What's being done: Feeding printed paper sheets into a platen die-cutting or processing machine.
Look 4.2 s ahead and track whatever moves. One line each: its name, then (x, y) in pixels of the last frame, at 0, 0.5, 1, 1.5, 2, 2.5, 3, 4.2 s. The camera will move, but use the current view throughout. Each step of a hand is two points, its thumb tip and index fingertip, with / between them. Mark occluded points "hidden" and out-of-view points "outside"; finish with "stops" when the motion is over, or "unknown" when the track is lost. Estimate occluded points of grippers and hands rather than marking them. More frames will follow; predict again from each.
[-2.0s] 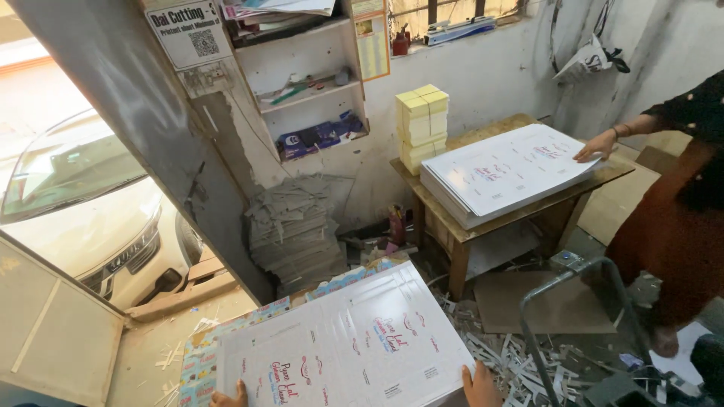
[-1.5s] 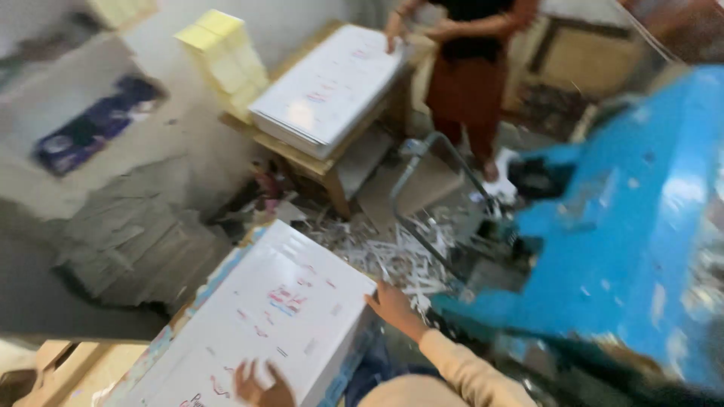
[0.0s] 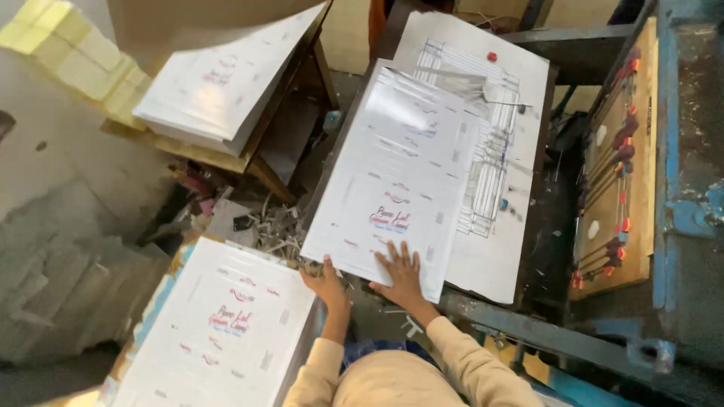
white printed sheet: (396, 175) (302, 258) (198, 406) (211, 398) (205, 389) (209, 395) (197, 393) hidden
white printed sheet: (226, 77) (226, 77) (226, 77) (226, 77) (226, 77) (226, 77) (226, 77) (254, 311)
left hand: (331, 252)/(303, 254) (199, 329)/(196, 332) outside outside outside outside outside (84, 370)/(82, 370)
right hand: (367, 278)/(374, 245) (419, 274)/(415, 281) (316, 280)/(314, 278) (311, 283)/(314, 270) (291, 292)/(296, 273) (312, 309)/(301, 277) (308, 307)/(305, 290) (394, 270)/(387, 270)

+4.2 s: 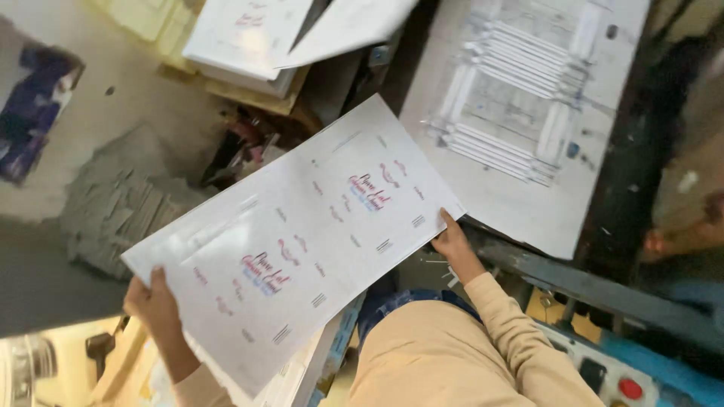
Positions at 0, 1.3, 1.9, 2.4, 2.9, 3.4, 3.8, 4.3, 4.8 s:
white printed sheet: (303, 235) (217, 321) (220, 323) (252, 292) (252, 292) (252, 292) hidden hidden hidden
white printed sheet: (351, 25) (351, 25) (351, 25) (351, 25) (351, 25) (468, 103) (255, 291) (215, 336) (201, 334)
left hand: (162, 269)/(160, 270) outside outside outside (456, 208)/(445, 182) (364, 149)/(361, 152) (118, 349)/(109, 349) outside outside
right hand: (441, 212)/(433, 212) (337, 224)/(339, 215) (342, 256)/(347, 254) (359, 260)/(353, 256) (404, 290)/(405, 271) (479, 264)/(475, 258) (401, 221)/(395, 220) (335, 226)/(337, 218) (332, 223)/(336, 211)

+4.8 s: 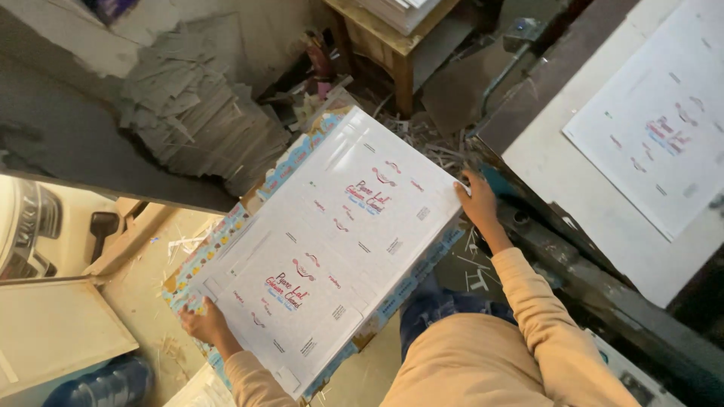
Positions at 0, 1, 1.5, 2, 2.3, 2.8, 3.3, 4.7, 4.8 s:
white printed sheet: (328, 246) (349, 248) (362, 253) (526, 249) (526, 249) (526, 249) hidden hidden hidden
white printed sheet: (667, 113) (667, 113) (667, 113) (667, 113) outside (542, 162) (366, 251) (351, 250) (352, 248)
left hand: (209, 299)/(191, 305) (262, 322)/(239, 337) (252, 323)/(227, 342) (544, 253)/(547, 232) (605, 159)/(590, 154) (413, 151)/(402, 148) (214, 263)/(204, 259) (243, 265)/(218, 265) (247, 258)/(230, 260)
right hand: (458, 186)/(466, 176) (456, 213)/(459, 186) (455, 209)/(460, 180) (442, 226)/(464, 201) (514, 279)/(515, 266) (585, 240)/(555, 238) (492, 194)/(491, 188) (471, 187)/(479, 176) (472, 186)/(480, 173)

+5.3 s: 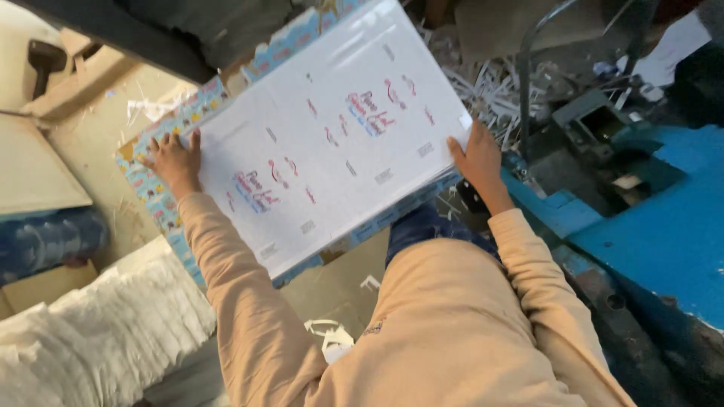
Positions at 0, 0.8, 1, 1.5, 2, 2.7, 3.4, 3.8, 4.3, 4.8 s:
white printed sheet: (322, 141) (323, 152) (322, 158) (329, 164) (339, 173) stops
left hand: (195, 132)/(174, 134) (270, 281)/(219, 259) (269, 283)/(212, 262) (270, 289)/(215, 265) (380, 208)/(363, 211) (386, 217)/(371, 200) (387, 221)/(363, 195) (383, 224)/(358, 197) (491, 266)/(502, 237) (704, 265)/(697, 232)
right hand: (448, 144)/(474, 122) (459, 172)/(471, 143) (460, 167)/(470, 140) (447, 194)/(447, 193) (478, 231)/(478, 239) (479, 162)/(476, 146) (474, 165)/(468, 143) (463, 155)/(460, 143) (455, 243)/(453, 228) (529, 299)/(540, 276)

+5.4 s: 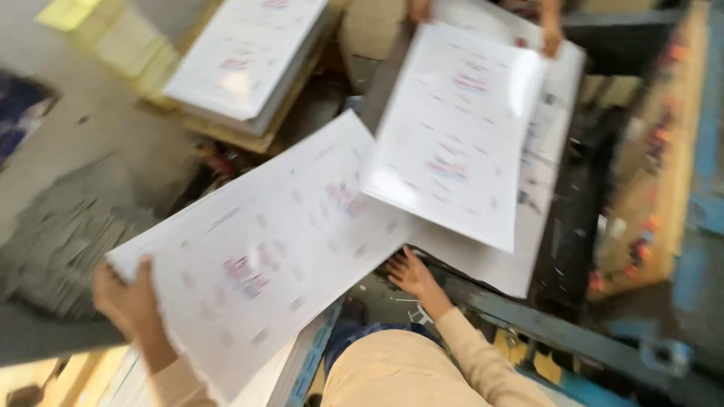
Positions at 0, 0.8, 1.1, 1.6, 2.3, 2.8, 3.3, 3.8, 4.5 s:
white printed sheet: (277, 249) (214, 352) (222, 341) (224, 331) (224, 331) (224, 331) (224, 331) (224, 331) hidden
white printed sheet: (458, 130) (458, 130) (458, 130) (458, 130) (458, 130) (458, 130) (458, 130) (477, 137) (210, 354)
left hand: (150, 261)/(123, 263) outside outside (177, 377)/(147, 387) (255, 365)/(229, 367) (248, 356)/(223, 356) (456, 335)/(482, 290) (397, 187)/(392, 194) outside
right hand: (406, 246)/(395, 253) (306, 253)/(306, 242) (305, 259)/(305, 248) (299, 269)/(300, 244) (302, 272)/(306, 248) (300, 287)/(310, 257) (363, 319)/(369, 303) (469, 291)/(455, 288) (343, 268)/(342, 266)

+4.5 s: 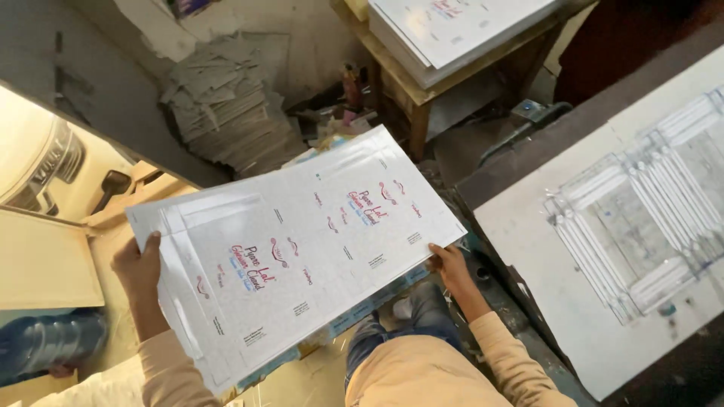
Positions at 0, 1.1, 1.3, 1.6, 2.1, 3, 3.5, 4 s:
white printed sheet: (300, 243) (294, 240) (284, 241) (283, 245) (291, 247) stops
left hand: (154, 234)/(150, 236) (194, 246)/(155, 245) (193, 252)/(158, 259) (191, 260)/(162, 266) (196, 270)/(170, 279) (190, 270)/(166, 277) (194, 273)/(170, 279) (194, 278)/(171, 303)
right hand: (432, 245)/(431, 243) (408, 241)/(410, 251) (404, 241)/(413, 254) (413, 245)/(421, 244) (411, 250)/(421, 240) (410, 245)/(419, 239) (418, 237)/(422, 243) (406, 237)/(415, 232)

